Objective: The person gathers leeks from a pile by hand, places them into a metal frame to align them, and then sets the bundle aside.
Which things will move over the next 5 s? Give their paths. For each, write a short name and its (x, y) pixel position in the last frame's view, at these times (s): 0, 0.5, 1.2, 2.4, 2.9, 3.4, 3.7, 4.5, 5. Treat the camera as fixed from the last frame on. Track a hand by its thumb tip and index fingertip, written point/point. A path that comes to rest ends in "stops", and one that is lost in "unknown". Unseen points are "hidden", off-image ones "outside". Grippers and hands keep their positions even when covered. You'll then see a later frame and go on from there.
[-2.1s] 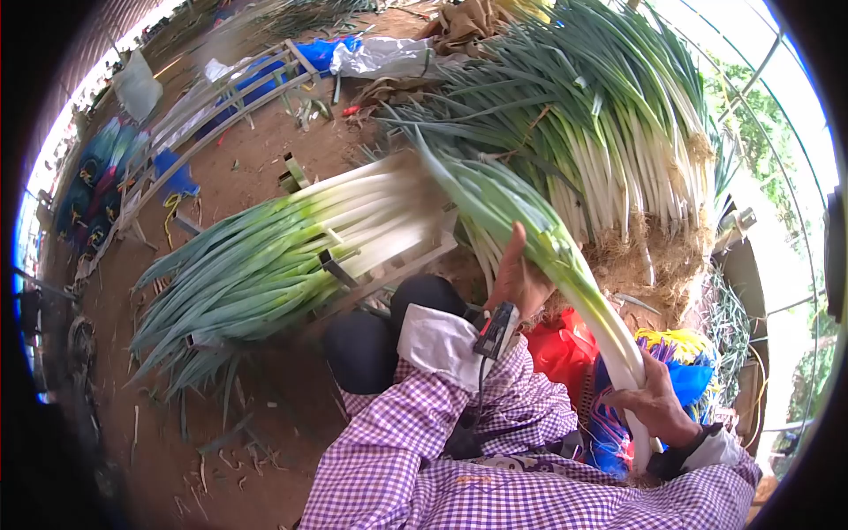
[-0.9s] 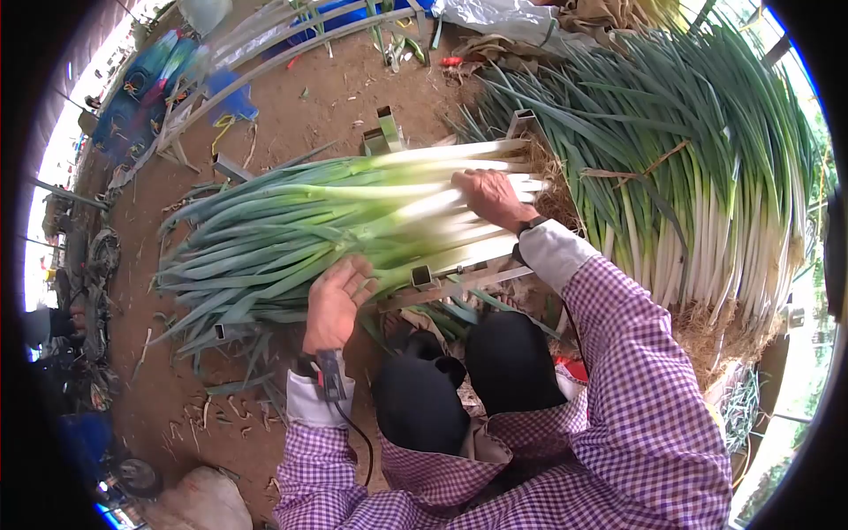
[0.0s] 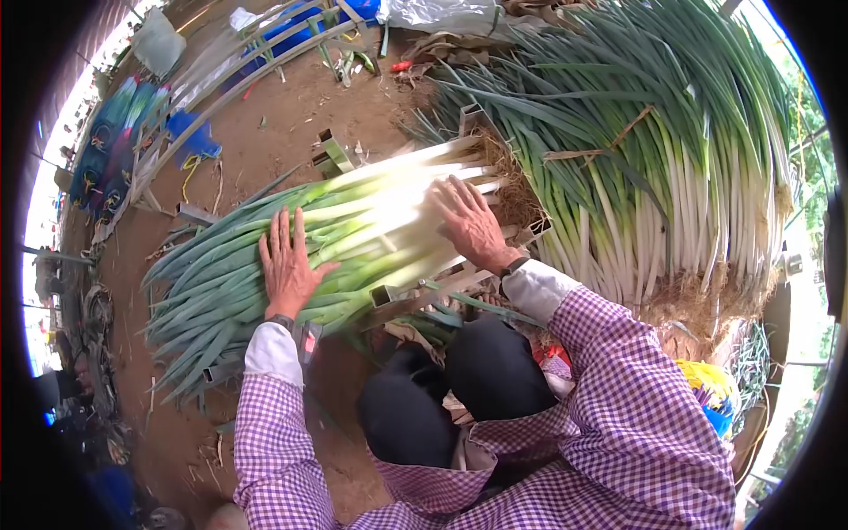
bunch of leeks: (364, 228) (355, 223) (331, 216) (351, 209) (358, 217) (348, 223) (332, 204) (360, 189) hidden
left hand: (334, 264)/(296, 209) (339, 267)/(295, 214) (338, 270)/(292, 214) (310, 216)/(289, 196) (310, 217)/(287, 196) (324, 268)/(310, 215) (285, 255)/(287, 213) (308, 227)/(295, 191) (304, 219)/(305, 196)
right hand: (439, 230)/(429, 191) (440, 184)/(434, 171) (425, 145)/(418, 141) (411, 174)/(404, 156) (433, 216)/(421, 191) (433, 198)/(418, 181) (422, 177)/(402, 152) (420, 183)/(417, 147) (420, 181)/(411, 143)

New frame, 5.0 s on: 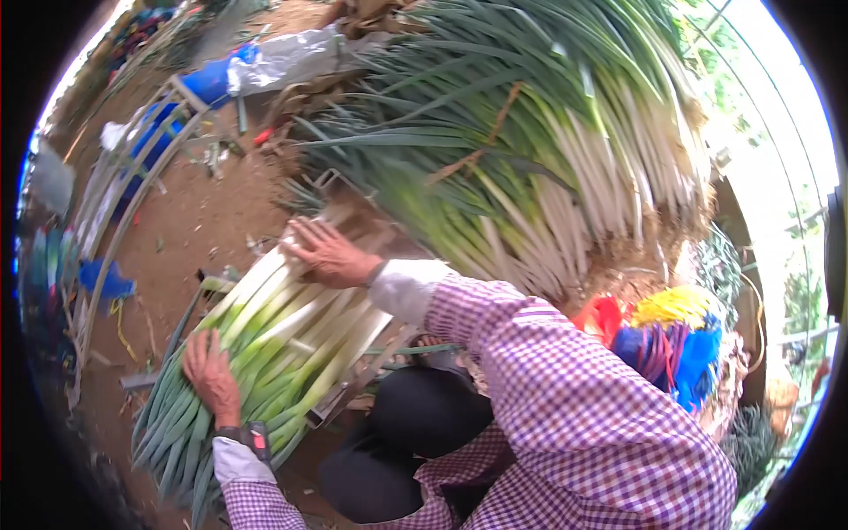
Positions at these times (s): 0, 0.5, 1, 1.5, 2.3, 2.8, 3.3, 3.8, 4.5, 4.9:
bunch of leeks: hidden hidden hidden hidden (623, 129) (613, 114) (667, 265) (612, 377) (627, 348) (626, 348)
left hand: (222, 355)/(212, 333) (222, 357)/(208, 333) (225, 353)/(209, 331) (227, 346)/(205, 320) (545, 382)/(514, 338) (540, 370)/(519, 326) (626, 346)/(603, 319) (613, 387)/(613, 349) (638, 385)/(634, 362) (628, 386)/(624, 348)
right hand: (305, 274)/(280, 241) (301, 279)/(280, 243) (333, 315)/(315, 261) (628, 195)/(651, 167) (635, 185)/(639, 167) (625, 175)/(633, 163) (668, 353)/(660, 326) (645, 447)/(638, 416) (607, 384)/(615, 358) (608, 388)/(615, 349)

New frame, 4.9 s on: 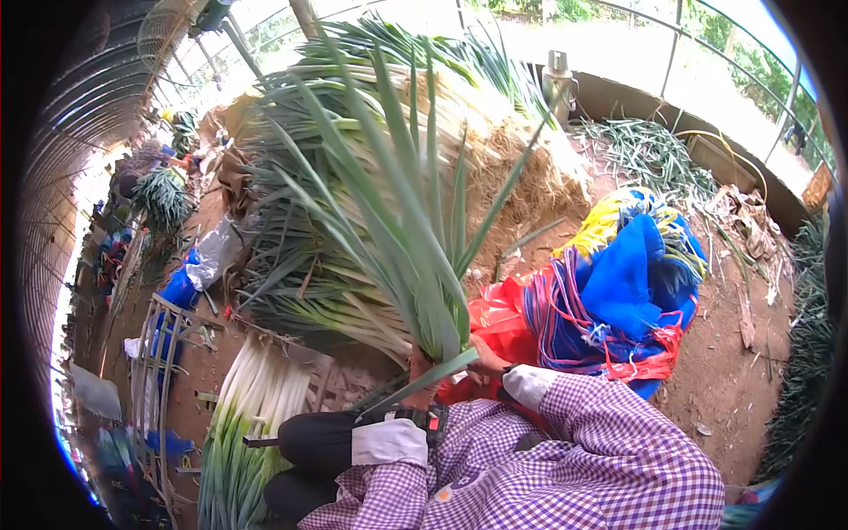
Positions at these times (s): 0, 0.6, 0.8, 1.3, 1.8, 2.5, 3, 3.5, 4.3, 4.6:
bunch of leeks: (440, 329) (429, 329) (436, 330) (435, 324) (440, 322) (406, 315) (335, 344) (344, 336) (269, 330) (131, 387)
left hand: (462, 361)/(436, 330) (453, 364)/(438, 339) (451, 356)/(426, 335) (443, 351)/(416, 336) (449, 353)/(424, 340) (421, 348)/(399, 340) (304, 360)/(320, 329) (337, 343)/(338, 338) (211, 356)/(224, 340) (100, 433)/(100, 409)
right hand: (449, 370)/(442, 333) (450, 380)/(447, 347) (446, 379)/(445, 351) (444, 375)/(439, 349) (457, 380)/(462, 360) (442, 377)/(434, 351) (370, 389)/(365, 366) (454, 419)/(431, 376) (374, 376)/(340, 320) (196, 381)/(159, 351)

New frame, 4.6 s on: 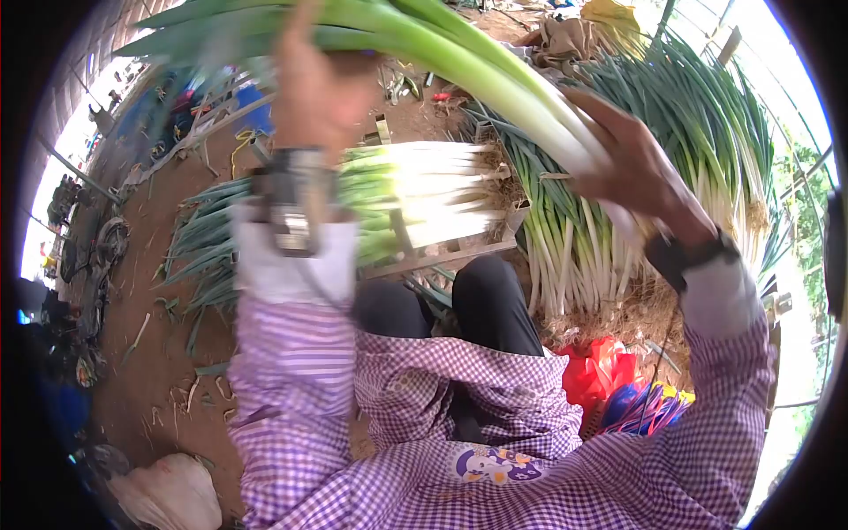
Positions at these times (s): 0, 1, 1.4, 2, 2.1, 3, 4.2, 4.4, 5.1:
bunch of leeks: (424, 40) (368, 205) (386, 196) (386, 196) (386, 196) hidden hidden hidden hidden
single leek: hidden hidden hidden hidden hidden (556, 241) (588, 221) (603, 241) (542, 140)
left hand: (296, 6)/outside (280, 214)/(282, 221) (358, 204)/(343, 164) (358, 212)/(348, 180) (357, 210)/(347, 180) (356, 209)/(347, 183) (357, 210)/(345, 182) (357, 210)/(345, 182) (353, 221)/(341, 188)
right hand: (575, 177)/(558, 91) (458, 203)/(442, 172) (451, 207)/(449, 173) (450, 208)/(441, 180) (449, 209)/(442, 178) (560, 283)/(570, 282) (602, 305)/(592, 300) (621, 341)/(608, 335) (605, 317)/(609, 270)

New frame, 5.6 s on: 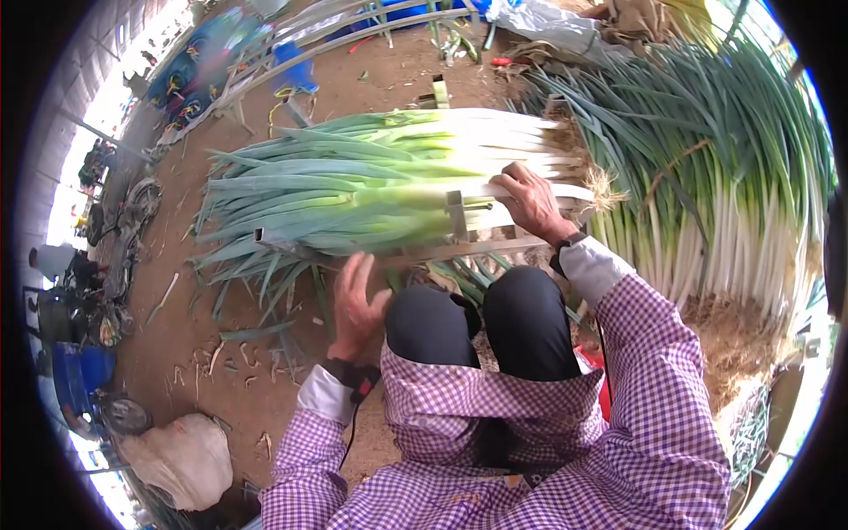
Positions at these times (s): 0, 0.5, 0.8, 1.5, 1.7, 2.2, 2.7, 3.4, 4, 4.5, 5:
single leek: (404, 195) (402, 207) (416, 215) (422, 213) hidden hidden hidden hidden hidden hidden hidden
bunch of leeks: hidden hidden hidden hidden hidden hidden hidden (603, 229) (596, 225) (620, 242) (622, 249)
left hand: (384, 292)/(368, 256) (382, 215)/(382, 186) (392, 222)/(395, 199) (411, 241)/(410, 205) (414, 240)/(411, 205) (416, 239)/(410, 205) (417, 242)/(410, 205) (415, 246)/(413, 205) (411, 249)/(411, 205) (412, 209)/(404, 165) (632, 293)/(627, 300)
right hand: (497, 192)/(491, 186) (501, 201)/(494, 196) (507, 210)/(501, 190) (525, 232)/(529, 203) (598, 258)/(607, 244) (606, 286)/(624, 276) (618, 291)/(634, 275) (620, 284)/(626, 259) (599, 283)/(611, 272) (643, 331)/(636, 314) (632, 346)/(630, 321)

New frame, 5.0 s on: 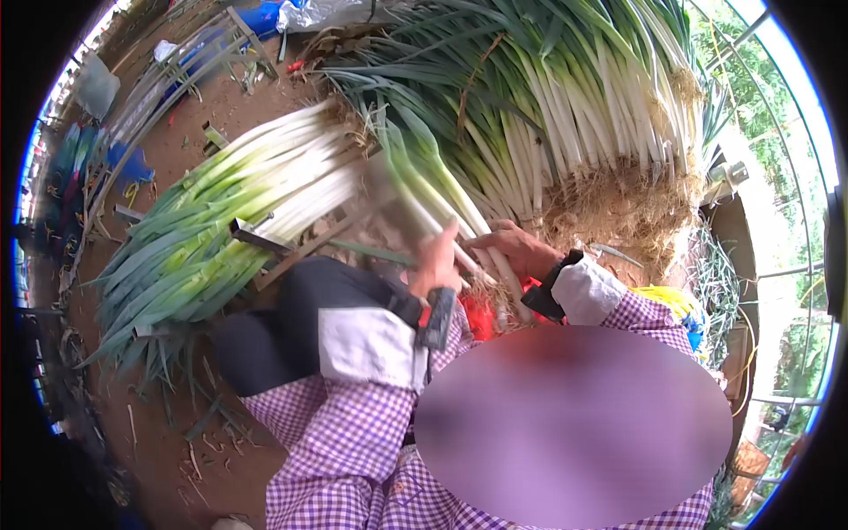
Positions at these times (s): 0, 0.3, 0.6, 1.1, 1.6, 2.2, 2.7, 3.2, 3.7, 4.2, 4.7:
bunch of leeks: (421, 183) (431, 193) (441, 198) (437, 204) (444, 212) (444, 209) (473, 251) (504, 273) (414, 149) (164, 233) (214, 241)
left hand: (452, 219)/(456, 228) (446, 231)/(444, 231) (457, 244)/(453, 241) (471, 263)/(469, 256) (479, 273)/(480, 263) (481, 247)/(479, 250) (479, 231)/(478, 232) (529, 268)/(518, 259) (375, 118)/(387, 95) (130, 245)/(141, 236) (201, 267)/(204, 263)
right hand: (484, 269)/(468, 246) (483, 265)/(469, 246) (503, 280)/(490, 262) (487, 274)/(474, 258) (493, 271)/(481, 257) (493, 287)/(484, 261) (536, 392)/(537, 333) (574, 422)/(570, 406) (576, 350)/(574, 321) (279, 186)/(274, 173) (320, 181)/(313, 174)

